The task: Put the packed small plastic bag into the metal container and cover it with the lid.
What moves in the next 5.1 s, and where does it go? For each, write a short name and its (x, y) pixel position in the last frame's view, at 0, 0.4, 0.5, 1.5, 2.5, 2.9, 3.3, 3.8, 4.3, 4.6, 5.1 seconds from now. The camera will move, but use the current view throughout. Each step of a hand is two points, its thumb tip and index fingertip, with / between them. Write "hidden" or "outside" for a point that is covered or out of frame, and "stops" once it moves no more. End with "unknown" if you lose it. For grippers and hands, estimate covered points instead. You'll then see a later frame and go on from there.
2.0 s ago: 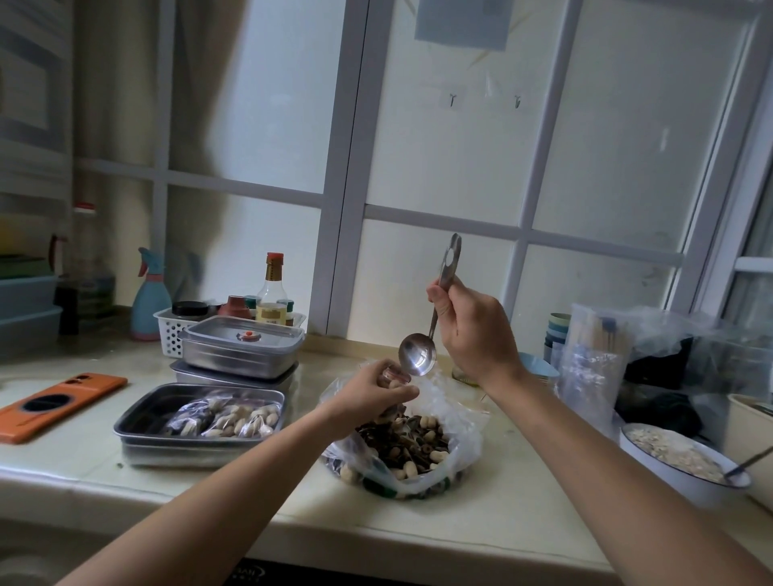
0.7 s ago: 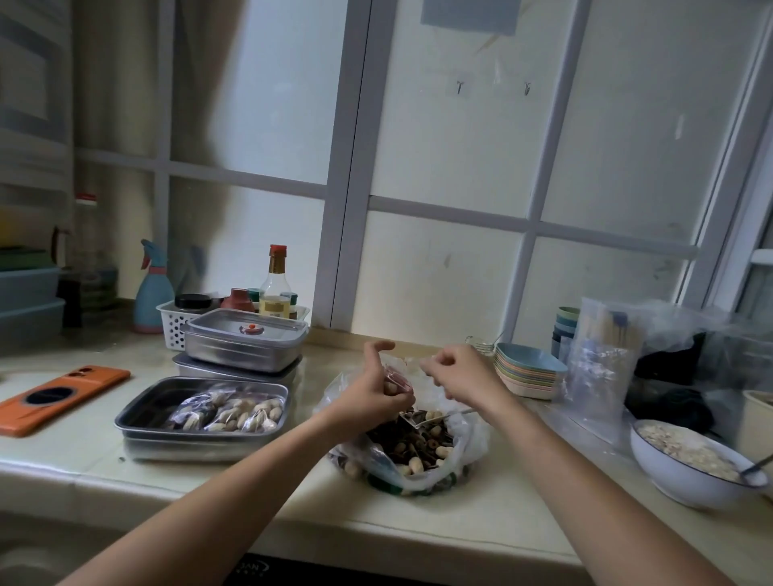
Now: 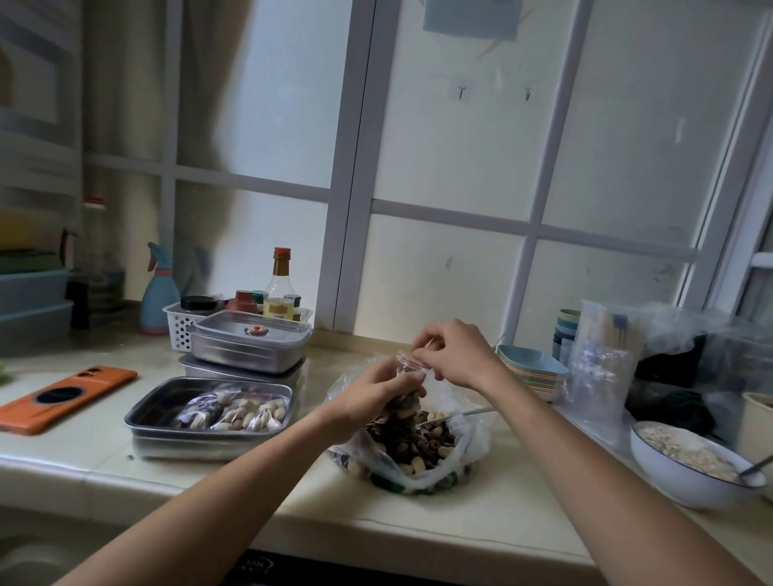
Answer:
small zip bag packed with nuts: (406, 391) (398, 388) (400, 390) (391, 376) (391, 373) (391, 374) (394, 375) (401, 376) (403, 378) stops
left hand: (422, 375)/(423, 377) (416, 371)/(413, 369) (417, 375)/(414, 371) (403, 356)/(407, 356) (403, 352)/(407, 358) (403, 352)/(407, 358) (407, 351)/(410, 355) (403, 349)/(404, 357) (402, 348)/(406, 359) (402, 356)/(405, 361) (404, 359)/(402, 361)

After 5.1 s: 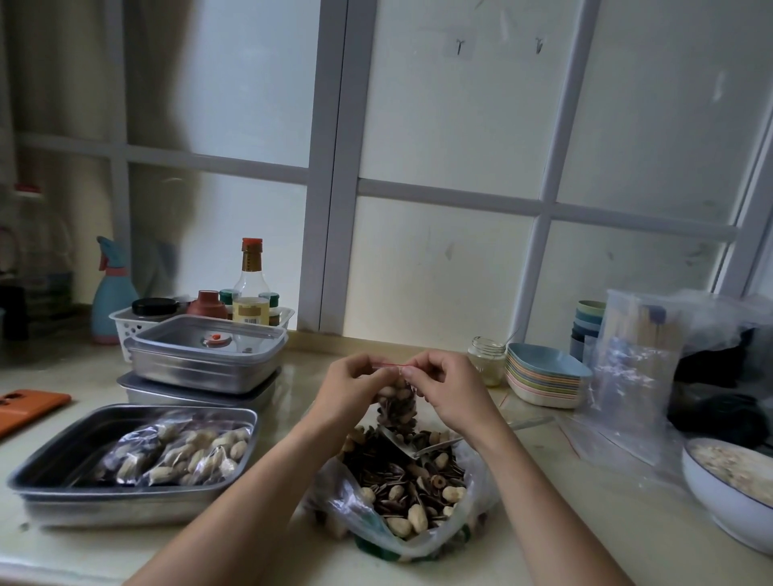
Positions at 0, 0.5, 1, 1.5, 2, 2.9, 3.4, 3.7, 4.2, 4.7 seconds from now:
small zip bag packed with nuts: (396, 401) (398, 404) (406, 393) (398, 398) (395, 400) (394, 397) (397, 402) (395, 402) (400, 395) (374, 384)
left hand: (397, 372)/(396, 373) (396, 378)/(399, 380) (394, 363)/(397, 372) (397, 369)/(396, 375) (396, 368)/(395, 376) (392, 363)/(396, 374) (399, 371)/(397, 376) (398, 371)/(394, 377) (398, 366)/(393, 373) (379, 390)/(377, 350)
right hand: (402, 367)/(402, 375) (403, 372)/(405, 379) (414, 361)/(414, 368) (404, 363)/(405, 374) (403, 365)/(402, 373) (406, 363)/(408, 374) (404, 368)/(405, 377) (403, 367)/(403, 376) (415, 362)/(417, 372) (396, 348)/(387, 349)

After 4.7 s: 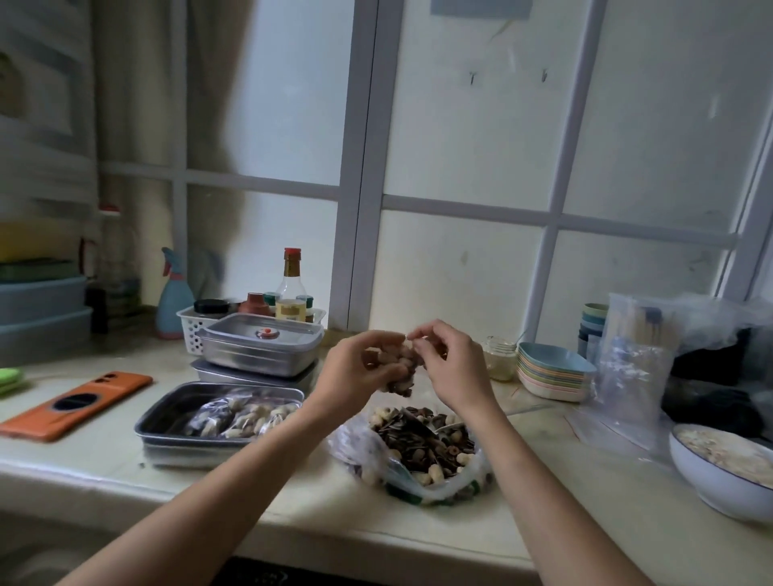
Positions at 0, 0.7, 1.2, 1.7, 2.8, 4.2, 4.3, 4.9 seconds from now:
small zip bag packed with nuts: (400, 367) (207, 387) (165, 409) (178, 408) stops
crumpled empty clear plastic bags: hidden hidden hidden hidden (443, 362) (445, 344) (476, 356) (538, 389)
left hand: (404, 372)/(402, 340) (185, 364)/(193, 374) (160, 396)/(176, 391) (162, 397)/(173, 391) (405, 371)/(418, 373) (413, 362)/(423, 364) (409, 365)/(420, 366) (405, 368)/(419, 372)
right hand: (417, 339)/(410, 339) (197, 403)/(224, 385) (171, 415)/(183, 402) (280, 362)/(283, 367) (451, 371)/(451, 366) (448, 352)/(454, 353) (488, 364)/(491, 353) (481, 394)/(464, 405)

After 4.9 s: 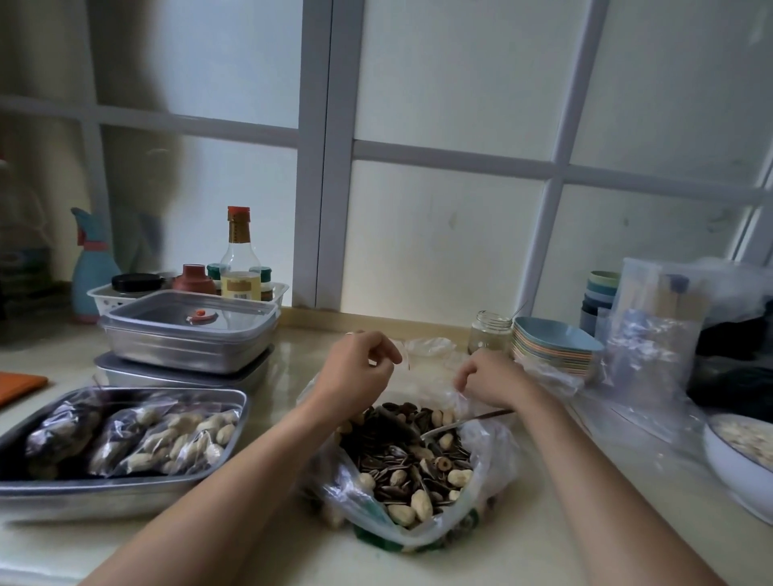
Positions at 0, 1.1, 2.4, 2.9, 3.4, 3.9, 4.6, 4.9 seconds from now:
long metal spoon: (475, 418) (475, 418) (475, 418) (475, 418) (475, 418) (490, 417) (480, 365) (493, 341)
small clear zip bag: (399, 358) (392, 343) (390, 336) (397, 340) (392, 358) (387, 360) (389, 458) (384, 380)
large plastic bag of nuts and seeds: (408, 465) (408, 465) (408, 465) (408, 465) (408, 465) (408, 465) (413, 466) (410, 445)
left hand: (381, 356)/(399, 361) (411, 351)/(375, 298) (401, 337)/(384, 342) (400, 363)/(387, 330) (415, 351)/(397, 348) (387, 329)/(391, 345) (394, 493)/(397, 484) (409, 391)/(407, 384)
right hand: (475, 382)/(454, 398) (410, 322)/(403, 315) (404, 345)/(413, 342) (414, 322)/(406, 331) (423, 323)/(405, 333) (538, 402)/(538, 401) (490, 322)/(476, 349) (483, 306)/(471, 339)

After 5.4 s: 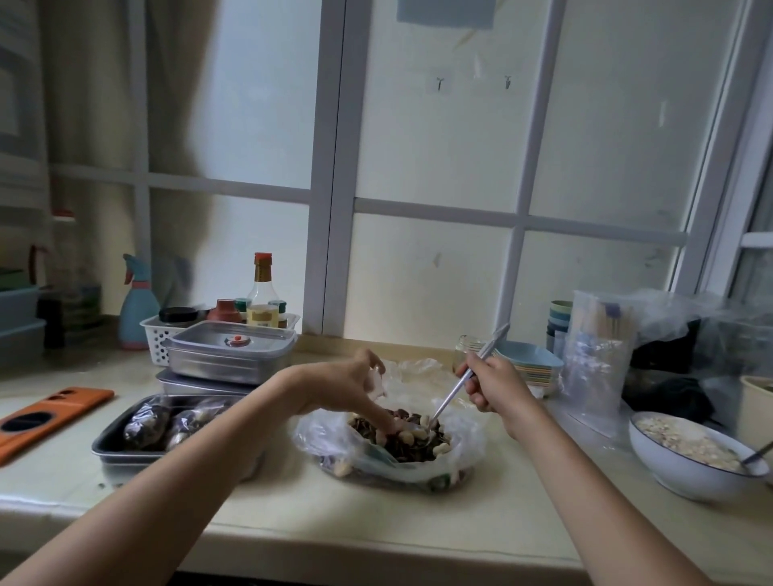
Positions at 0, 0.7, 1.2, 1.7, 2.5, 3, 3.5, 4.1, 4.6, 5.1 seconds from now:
long metal spoon: (464, 378) (465, 370) (461, 355) (458, 322) (447, 307) (426, 308) (424, 305) (460, 367) (432, 368) (460, 387)
small clear zip bag: (374, 383) (387, 391) (395, 396) (402, 391) (404, 385) (400, 407) (396, 407) (365, 391) (392, 445) (396, 406)
left hand: (394, 428)/(384, 374) (408, 408)/(386, 411) (414, 418)/(402, 404) (428, 402)/(396, 406) (431, 392)/(402, 400) (436, 389)/(409, 400) (434, 382)/(410, 397) (390, 360)/(383, 372) (391, 500)/(396, 458) (406, 431)/(408, 427)
right hand: (469, 357)/(458, 376) (482, 341)/(471, 358) (477, 326)/(464, 343) (469, 290)/(457, 313) (452, 269)/(447, 286) (417, 282)/(420, 293) (417, 277)/(420, 287) (470, 320)/(467, 345) (427, 338)/(429, 361) (474, 355)/(462, 379)

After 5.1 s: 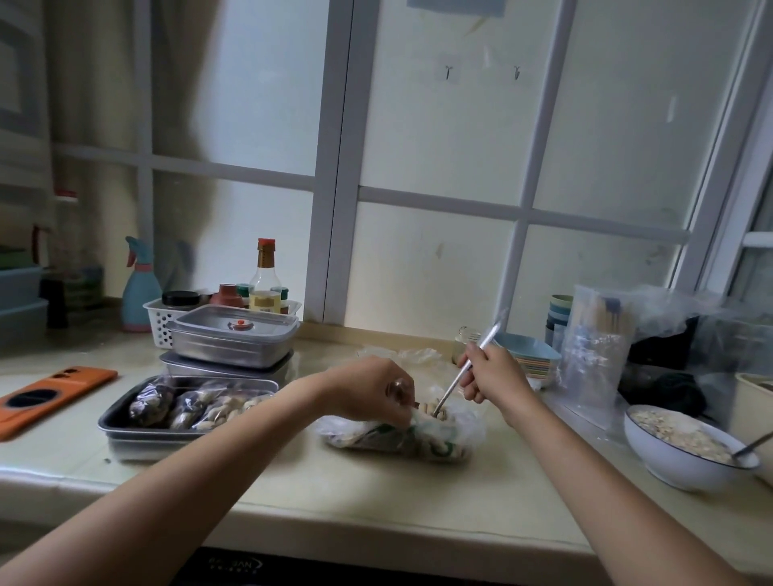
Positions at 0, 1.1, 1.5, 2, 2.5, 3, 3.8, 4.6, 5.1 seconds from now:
long metal spoon: (460, 376) (470, 304) (443, 296) (428, 301) (429, 308) (456, 351) (420, 355) (458, 371) (476, 351)
small clear zip bag: (397, 391) (401, 398) (402, 398) (396, 398) (391, 400) (373, 378) (358, 375) (362, 385) (377, 385)
left hand: (406, 416)/(409, 412) (426, 394)/(409, 395) (429, 389)/(405, 388) (427, 381)/(398, 384) (422, 382)/(403, 383) (379, 344)/(379, 362) (369, 342)/(361, 359) (385, 367)/(365, 375) (393, 387)/(385, 379)
right hand: (474, 345)/(462, 368) (483, 270)/(471, 293) (439, 271)/(438, 283) (422, 279)/(426, 284) (428, 284)/(428, 292) (461, 319)/(458, 339) (429, 337)/(420, 352) (479, 346)/(464, 367) (506, 326)/(488, 344)

